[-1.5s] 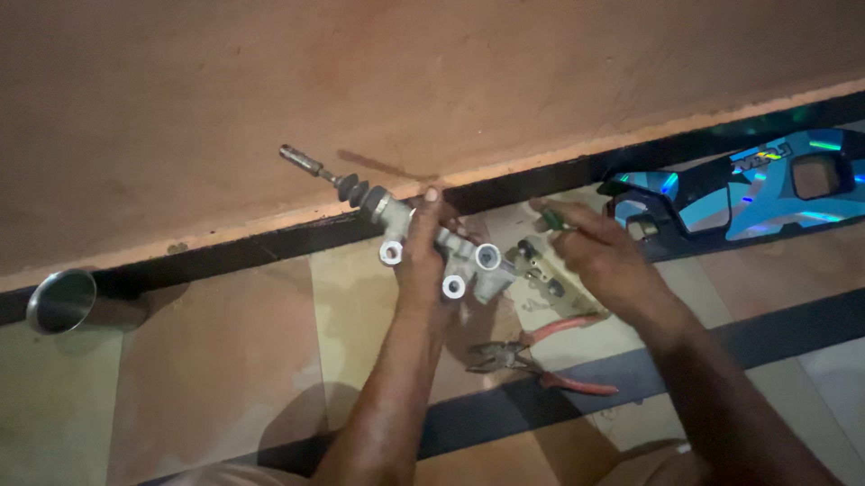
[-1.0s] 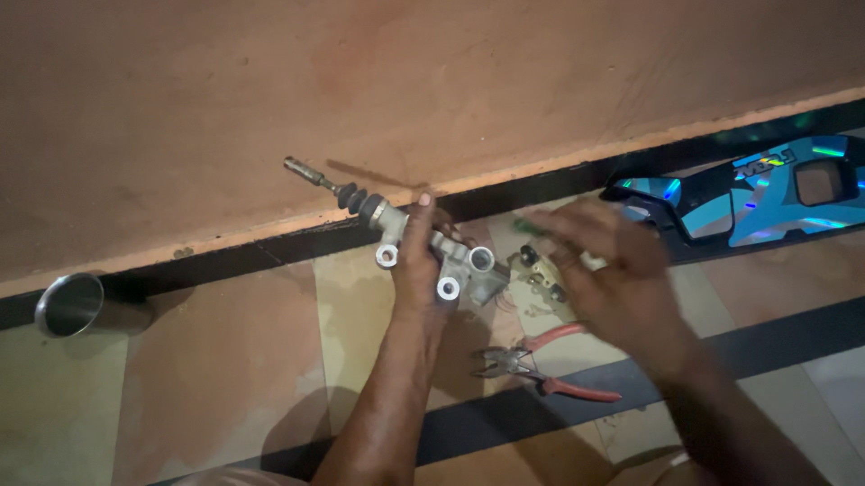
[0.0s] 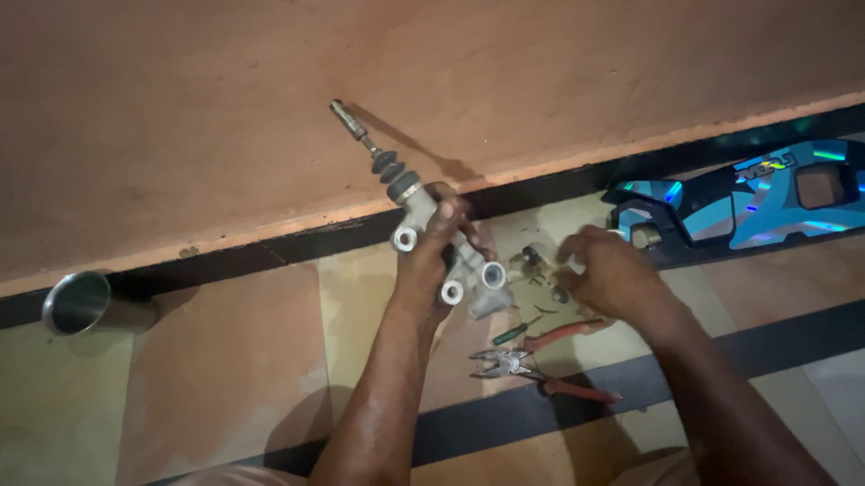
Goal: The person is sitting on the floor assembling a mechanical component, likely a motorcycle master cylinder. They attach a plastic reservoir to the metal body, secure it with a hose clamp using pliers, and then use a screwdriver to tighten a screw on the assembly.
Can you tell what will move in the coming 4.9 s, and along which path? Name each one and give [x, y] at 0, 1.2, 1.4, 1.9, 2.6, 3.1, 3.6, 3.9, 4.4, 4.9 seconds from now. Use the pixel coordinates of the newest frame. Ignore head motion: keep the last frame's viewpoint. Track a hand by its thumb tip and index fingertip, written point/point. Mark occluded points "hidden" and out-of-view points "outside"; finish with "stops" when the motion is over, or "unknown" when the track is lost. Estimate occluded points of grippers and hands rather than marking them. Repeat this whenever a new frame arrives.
metal master cylinder with pushrod: [430, 219] [470, 237] [460, 236] [485, 237] [472, 232] [491, 233] [496, 232] [489, 226] [497, 226] [509, 230]
whitish plastic reservoir: [545, 274] [593, 292] [611, 264] [611, 245] [623, 218] [601, 227] [584, 222] [570, 212] stops
left hand: [453, 204]/[455, 206] [467, 223]/[501, 215] [433, 241]/[497, 196] [474, 226]/[523, 223] [498, 219]/[499, 216] [526, 221]/[515, 220] [523, 221]/[521, 221] [507, 217]/[517, 221] [526, 221]/[520, 214] [543, 226]/[528, 222]
right hand: [560, 281]/[564, 261] [583, 301]/[593, 268] [610, 243]/[606, 258] [703, 174]/[603, 206] [666, 179]/[585, 185] [650, 155]/[585, 204] [640, 161]/[565, 203] [562, 208]/[565, 193] [554, 213]/[537, 210] [568, 219]/[550, 216]

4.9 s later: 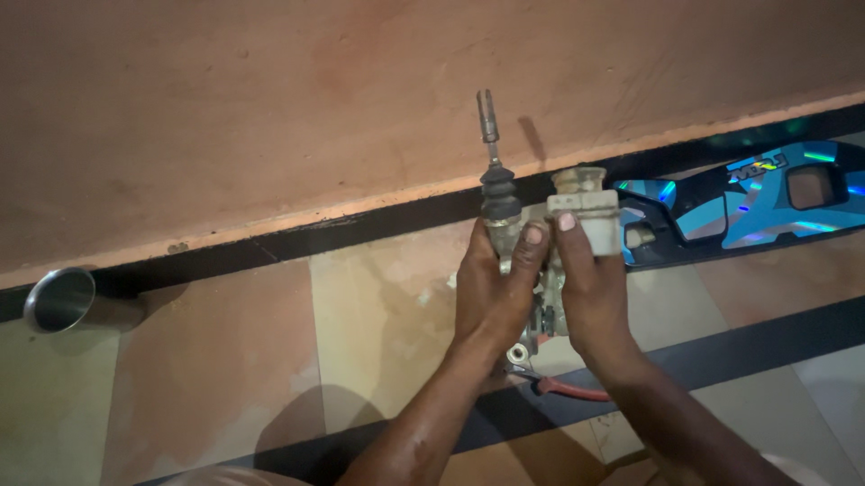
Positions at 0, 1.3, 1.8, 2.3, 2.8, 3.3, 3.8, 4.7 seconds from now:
metal master cylinder with pushrod: [504, 229] [455, 250] [526, 212] [471, 221] [455, 217] [448, 186] [455, 211] [451, 206]
whitish plastic reservoir: [584, 223] [465, 185] [478, 200] [391, 231] [377, 213] [394, 208] [381, 218] [390, 233]
thin wire clamp: [539, 295] [539, 295] [539, 295] [539, 295] [539, 295] [528, 284] [519, 290] [481, 315]
left hand: [540, 227]/[523, 221] [403, 209]/[462, 187] [447, 263]/[454, 203] [406, 247]/[461, 178] [434, 237]/[454, 185] [484, 231]/[470, 203] [425, 242]/[462, 186] [455, 241]/[468, 208]
right hand: [565, 218]/[546, 214] [524, 262]/[503, 242] [498, 279]/[547, 243] [461, 314]/[521, 254] [543, 269]/[533, 257] [538, 285]/[547, 273] [521, 266]/[529, 262] [483, 281]/[482, 265]

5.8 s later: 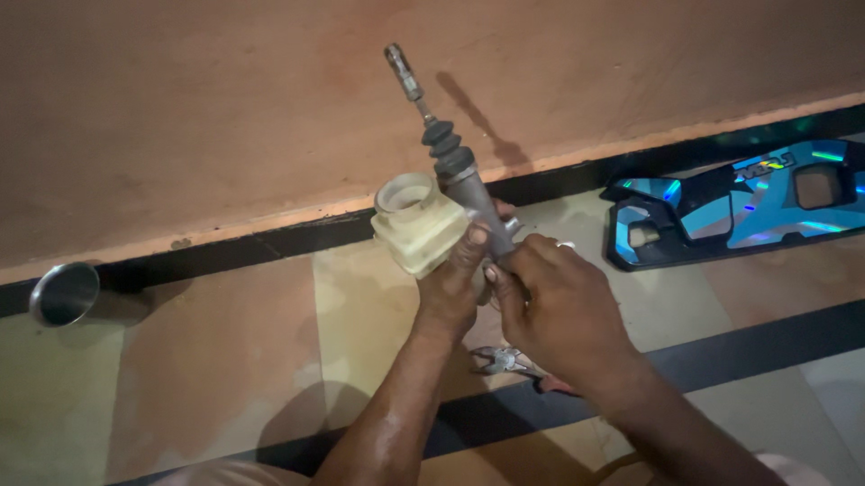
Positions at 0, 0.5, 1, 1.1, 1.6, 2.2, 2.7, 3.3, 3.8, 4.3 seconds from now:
left hand: [480, 234]/[491, 210] [501, 241]/[505, 215] [492, 238]/[495, 214] [483, 236]/[484, 215] [494, 239]/[496, 215] [479, 231]/[494, 216] stops
right hand: [496, 278]/[505, 275] [501, 285]/[506, 271] [495, 275]/[513, 280] [502, 276]/[519, 276] [500, 276]/[508, 262] [495, 277]/[497, 256] [489, 273]/[494, 256] [499, 265]/[505, 258] [489, 277]/[496, 264] [493, 278]/[497, 261]

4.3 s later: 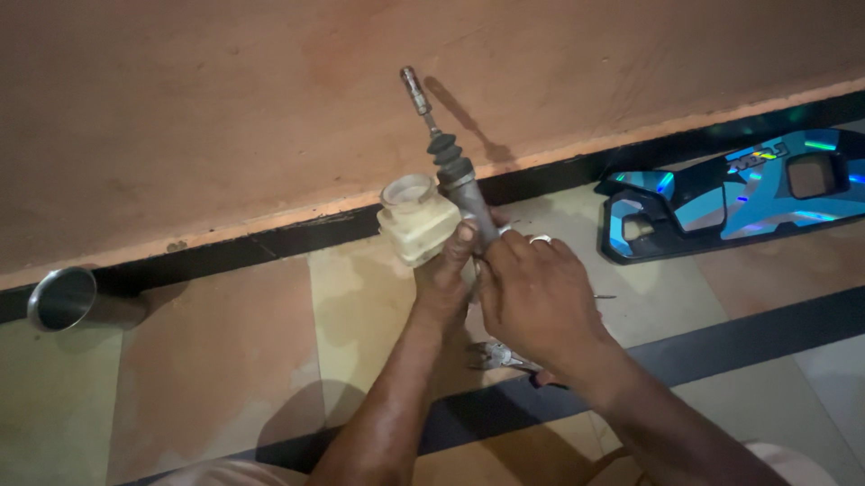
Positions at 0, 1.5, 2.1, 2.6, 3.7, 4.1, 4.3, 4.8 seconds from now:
metal master cylinder with pushrod: [468, 200] [463, 198] [475, 199] [431, 196] [405, 195] stops
whitish plastic reservoir: [419, 221] [412, 216] [434, 222] [379, 205] [363, 211] stops
red-handled pliers: [516, 362] [516, 362] [516, 362] [514, 358] [491, 273] [484, 270] stops
left hand: [466, 227]/[482, 210] [464, 220]/[487, 214] [484, 234]/[479, 219] [432, 211]/[449, 209] [402, 228]/[414, 200] [404, 237]/[408, 209] [406, 236]/[412, 203] [406, 231]/[408, 200]
right hand: [486, 275]/[489, 258] [487, 276]/[496, 259] [487, 277]/[487, 246] [538, 385]/[521, 338] [547, 311]/[513, 280] [547, 306]/[512, 265] [555, 308]/[513, 262] [553, 313]/[514, 265]

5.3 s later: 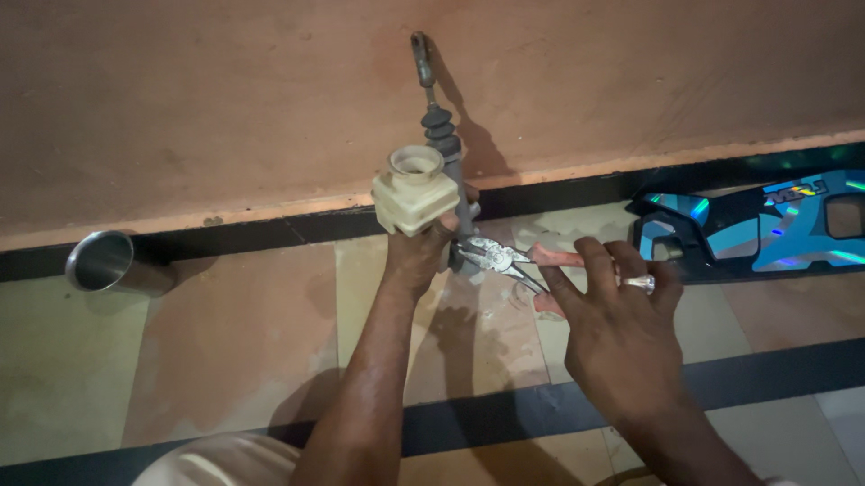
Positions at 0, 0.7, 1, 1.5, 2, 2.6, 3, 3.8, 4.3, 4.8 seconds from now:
metal master cylinder with pushrod: [453, 175] [457, 166] [458, 166] [448, 172] [451, 173] [474, 160] [436, 152] [444, 174] [451, 170] [473, 152]
whitish plastic reservoir: [415, 192] [423, 190] [423, 192] [407, 189] [410, 191] [453, 217] [408, 199] [400, 187] [413, 190] [449, 212]
red-handled pliers: [522, 265] [524, 265] [525, 275] [526, 268] [521, 268] [523, 299] [507, 301] [526, 261] [523, 260] [519, 301]
left hand: [456, 221]/[463, 196] [462, 226]/[470, 198] [470, 216]/[472, 198] [456, 215]/[443, 199] [457, 228]/[455, 197] [489, 239]/[458, 173] [442, 229]/[438, 198] [441, 215]/[437, 193] [454, 218]/[450, 192] [482, 241]/[461, 184]
right hand: [592, 313]/[551, 266] [588, 308]/[549, 263] [577, 334]/[547, 281] [584, 334]/[545, 275] [585, 321]/[545, 273] [555, 344]/[527, 310] [547, 344]/[504, 332] [585, 300]/[547, 260] [587, 303]/[545, 260] [545, 340]/[519, 323]

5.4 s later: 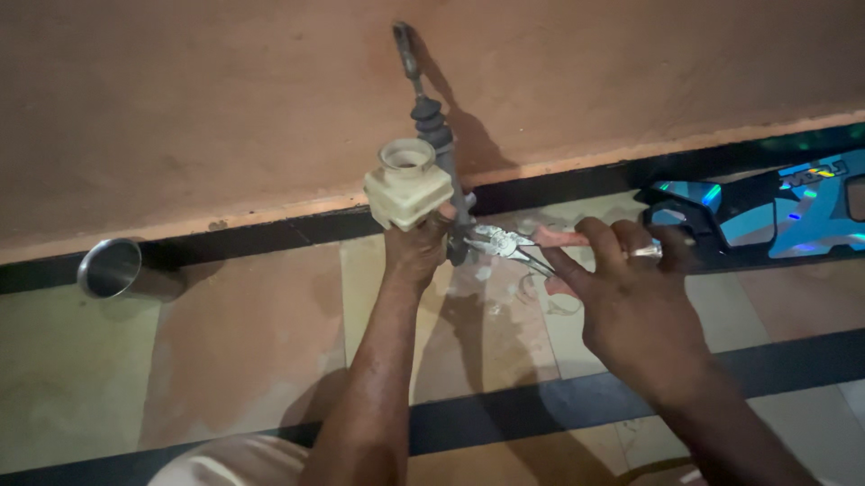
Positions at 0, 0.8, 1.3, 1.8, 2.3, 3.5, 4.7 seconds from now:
metal master cylinder with pushrod: [446, 165] [451, 148] [447, 161] [453, 151] [466, 147] [453, 140] [471, 146]
whitish plastic reservoir: [408, 185] [424, 188] [411, 189] [422, 189] [441, 202] [428, 186] [469, 209]
red-handled pliers: [530, 251] [525, 255] [531, 254] [526, 254] [531, 260] [520, 255] [534, 343]
left hand: [455, 204]/[444, 189] [475, 216]/[465, 193] [457, 214]/[453, 195] [473, 212]/[465, 192] [478, 224]/[471, 194] [468, 212]/[464, 189] [490, 247]/[458, 144]
right hand: [585, 289]/[551, 253] [590, 292]/[548, 253] [592, 301]/[550, 262] [599, 292]/[547, 251] [563, 305]/[540, 271] [572, 287]/[552, 256] [568, 355]/[544, 348]

